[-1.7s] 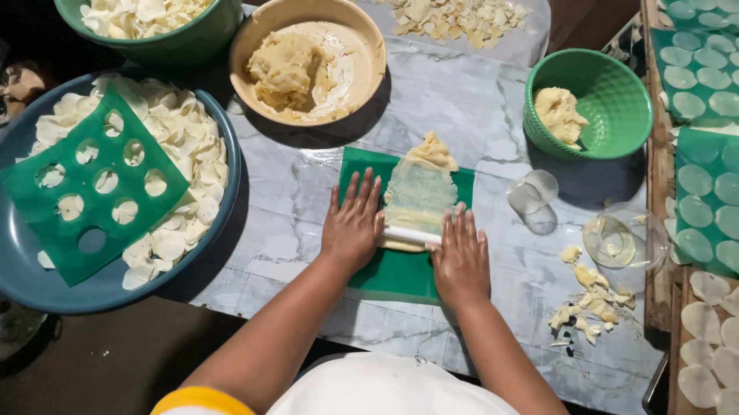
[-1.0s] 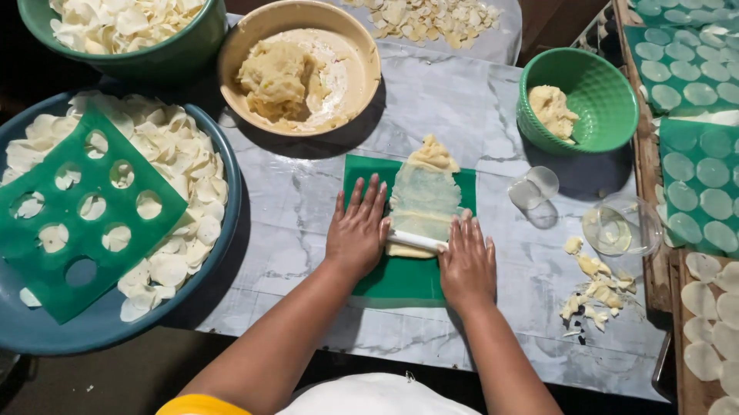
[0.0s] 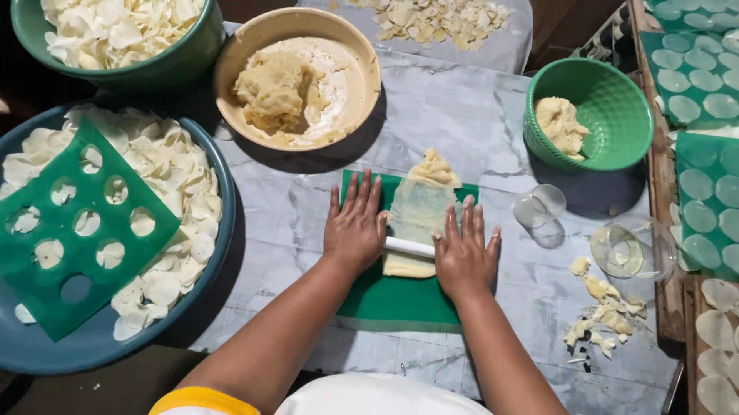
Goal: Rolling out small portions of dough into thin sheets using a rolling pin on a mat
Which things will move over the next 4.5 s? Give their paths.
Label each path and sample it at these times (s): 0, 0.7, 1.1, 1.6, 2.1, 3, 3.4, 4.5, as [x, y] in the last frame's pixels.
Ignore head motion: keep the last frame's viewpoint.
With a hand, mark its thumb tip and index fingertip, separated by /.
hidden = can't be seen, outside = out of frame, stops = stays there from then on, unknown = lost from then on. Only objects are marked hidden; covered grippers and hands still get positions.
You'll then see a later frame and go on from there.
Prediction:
white rolling pin: [410, 247] [415, 271] [415, 253] [412, 256] [415, 268] [406, 282] [415, 256] [413, 269]
left hand: [388, 214]/[379, 180] [381, 266]/[381, 234] [394, 221]/[385, 187] [388, 239]/[385, 205] [385, 257]/[380, 221] [377, 280]/[375, 241] [386, 225]/[378, 187] [389, 230]/[379, 192]
right hand: [435, 235]/[450, 206] [456, 294]/[449, 266] [440, 242]/[458, 211] [437, 255]/[453, 223] [447, 284]/[445, 263] [443, 299]/[437, 275] [447, 241]/[471, 213] [440, 245]/[462, 214]

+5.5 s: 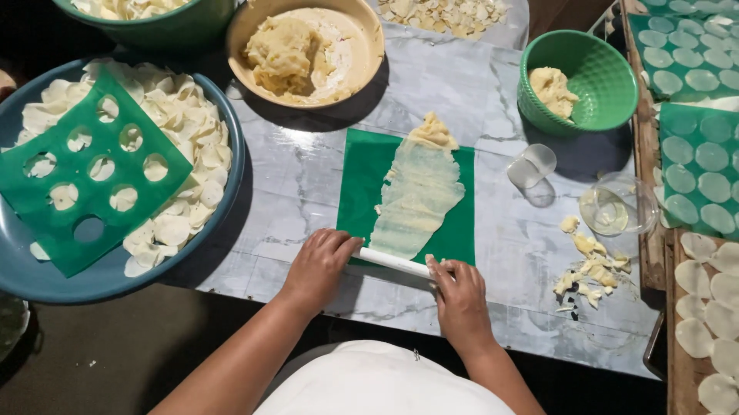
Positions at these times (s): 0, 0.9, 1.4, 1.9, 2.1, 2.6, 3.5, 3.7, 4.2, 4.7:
white rolling pin: [393, 262] [416, 187] [409, 220] [408, 217] [409, 199] [411, 191] [408, 172] [410, 174] [404, 168] [398, 165]
plain green rolling mat: [408, 204] [408, 204] [408, 204] [408, 204] [408, 204] [408, 204] [408, 204] [408, 204] [391, 187] [391, 191]
left hand: [335, 259]/[359, 241] [398, 142]/[383, 116] [384, 217]/[376, 181] [383, 225]/[376, 191] [390, 184]/[381, 154] [385, 190]/[378, 157] [386, 251]/[378, 210] [367, 238]/[376, 233] [348, 242]/[356, 247] [353, 246]/[356, 251]
right hand: [441, 289]/[429, 259] [432, 161]/[449, 132] [434, 230]/[446, 198] [429, 229]/[450, 196] [426, 192]/[445, 164] [426, 212]/[440, 184] [422, 205]/[442, 173] [401, 203]/[411, 169] [397, 171]/[417, 144] [388, 178]/[397, 146]

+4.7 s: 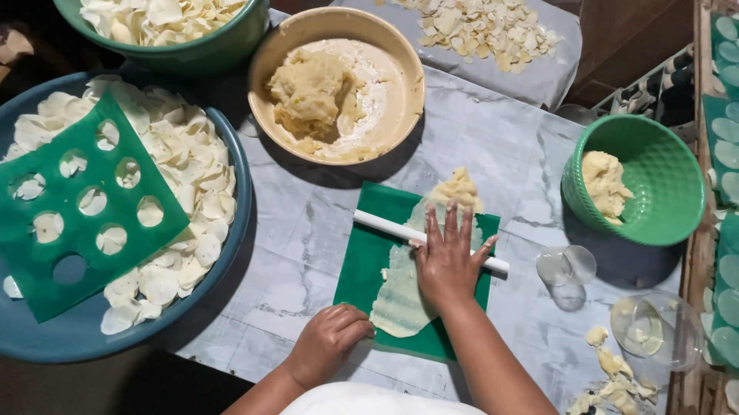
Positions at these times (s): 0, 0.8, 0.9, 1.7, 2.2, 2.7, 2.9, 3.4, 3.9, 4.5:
white rolling pin: [431, 241] [452, 199] [454, 199] [431, 256] [431, 256] [431, 256] [431, 256] [431, 256] [436, 254] [471, 303]
small thick piece of dough: [457, 188] [457, 188] [458, 168] [471, 176] [516, 142] [456, 304] [449, 308] [457, 303] stops
left hand: [366, 326]/[369, 333] [369, 331]/[371, 333] [370, 330]/[371, 333] [371, 332]/[371, 334] [371, 333]/[372, 335] [369, 334]/[373, 332] [368, 337]/[372, 335] [376, 349]/[377, 332] [391, 260]/[407, 250] [436, 289]/[442, 255]
right hand: [415, 242]/[430, 207] [446, 169]/[477, 150] [449, 172]/[470, 161] [479, 171]/[483, 169] [514, 139]/[522, 130] [461, 306]/[486, 286] [464, 310]/[474, 318] [562, 277]/[573, 266] [484, 287]/[475, 266] [511, 327]/[511, 288]

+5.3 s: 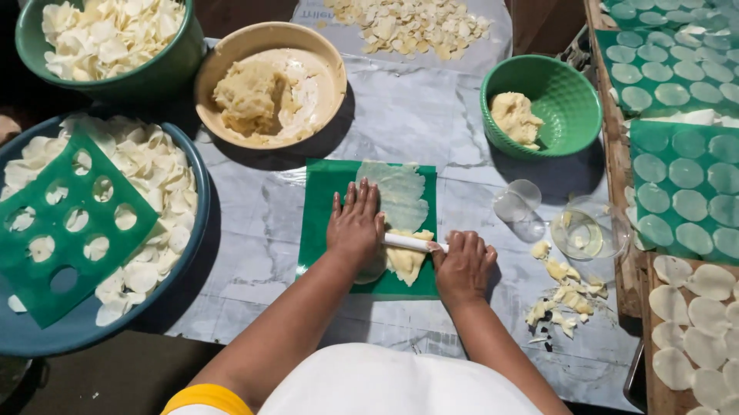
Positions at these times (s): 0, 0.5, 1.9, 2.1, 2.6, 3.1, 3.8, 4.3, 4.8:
white rolling pin: [416, 243] [420, 246] [412, 224] [414, 230] [411, 236] [413, 228] [413, 238] stops
thin dough sheet: [397, 213] [397, 213] [367, 213] [371, 213] [380, 211] [399, 207] [396, 217] stops
left hand: [383, 216]/[375, 186] [392, 214]/[384, 183] [346, 260]/[320, 229] [346, 257]/[321, 226] [333, 222]/[320, 187] [386, 198]/[382, 171] [384, 203]/[377, 174] stops
right hand: [433, 248]/[449, 241] [449, 238]/[456, 248] [385, 220]/[379, 193] [386, 230]/[382, 203] [454, 258]/[441, 237] [433, 239]/[443, 212] [444, 235]/[449, 240] [439, 230]/[450, 207] [433, 227]/[451, 201]

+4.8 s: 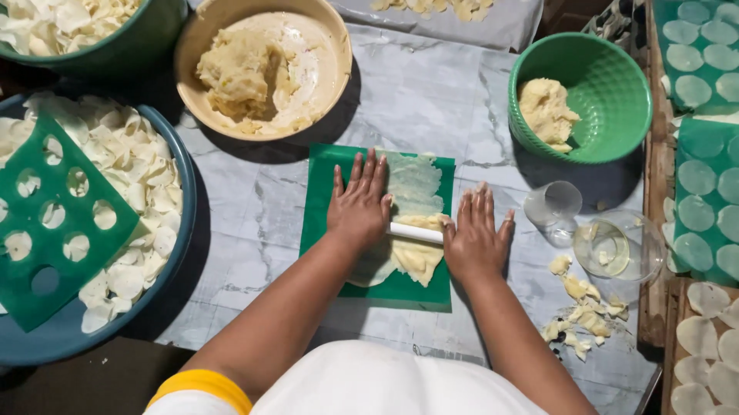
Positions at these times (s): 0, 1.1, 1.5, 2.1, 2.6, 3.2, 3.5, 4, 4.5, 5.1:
white rolling pin: [417, 233] [410, 240] [410, 239] [408, 240] [413, 252] [408, 270] [407, 254] [411, 264] [413, 247] [413, 247]
left hand: [391, 197]/[383, 158] [377, 201]/[369, 162] [379, 201]/[370, 164] [377, 207]/[366, 171] [376, 220]/[367, 182] [372, 241]/[364, 201] [374, 219]/[366, 182] [375, 232]/[369, 193] [380, 212]/[375, 172] [377, 202]/[368, 163]
right hand: [445, 223]/[467, 194] [446, 224]/[467, 192] [443, 226]/[465, 198] [441, 229]/[461, 197] [444, 269]/[452, 253] [439, 272]/[461, 242] [441, 236]/[468, 209] [456, 284]/[448, 263] [454, 239]/[473, 214] [446, 260]/[460, 242]

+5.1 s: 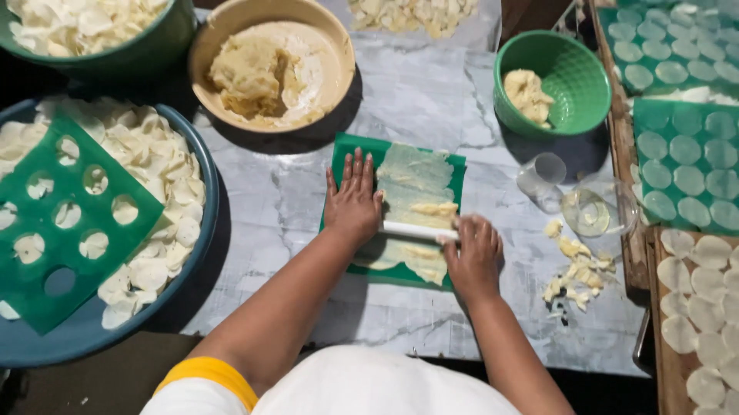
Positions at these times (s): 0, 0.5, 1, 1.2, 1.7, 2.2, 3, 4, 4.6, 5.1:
white rolling pin: [416, 232] [410, 241] [421, 245] [418, 246] [424, 250] [420, 253] [419, 271] [420, 262] [421, 249] [423, 240]
left hand: [381, 192]/[369, 158] [379, 205]/[372, 170] [383, 209]/[372, 172] [380, 214]/[372, 179] [380, 220]/[374, 183] [390, 207]/[379, 171] [385, 257]/[379, 220] [391, 227]/[378, 194] [382, 212]/[375, 173] [393, 196]/[383, 164]
right hand: [446, 242]/[457, 224] [443, 267]/[441, 249] [463, 269]/[455, 247] [467, 271]/[454, 247] [447, 270]/[463, 239] [461, 230]/[475, 202] [453, 277]/[471, 247] [453, 256]/[473, 228] [472, 236]/[480, 210] [456, 210]/[474, 182]

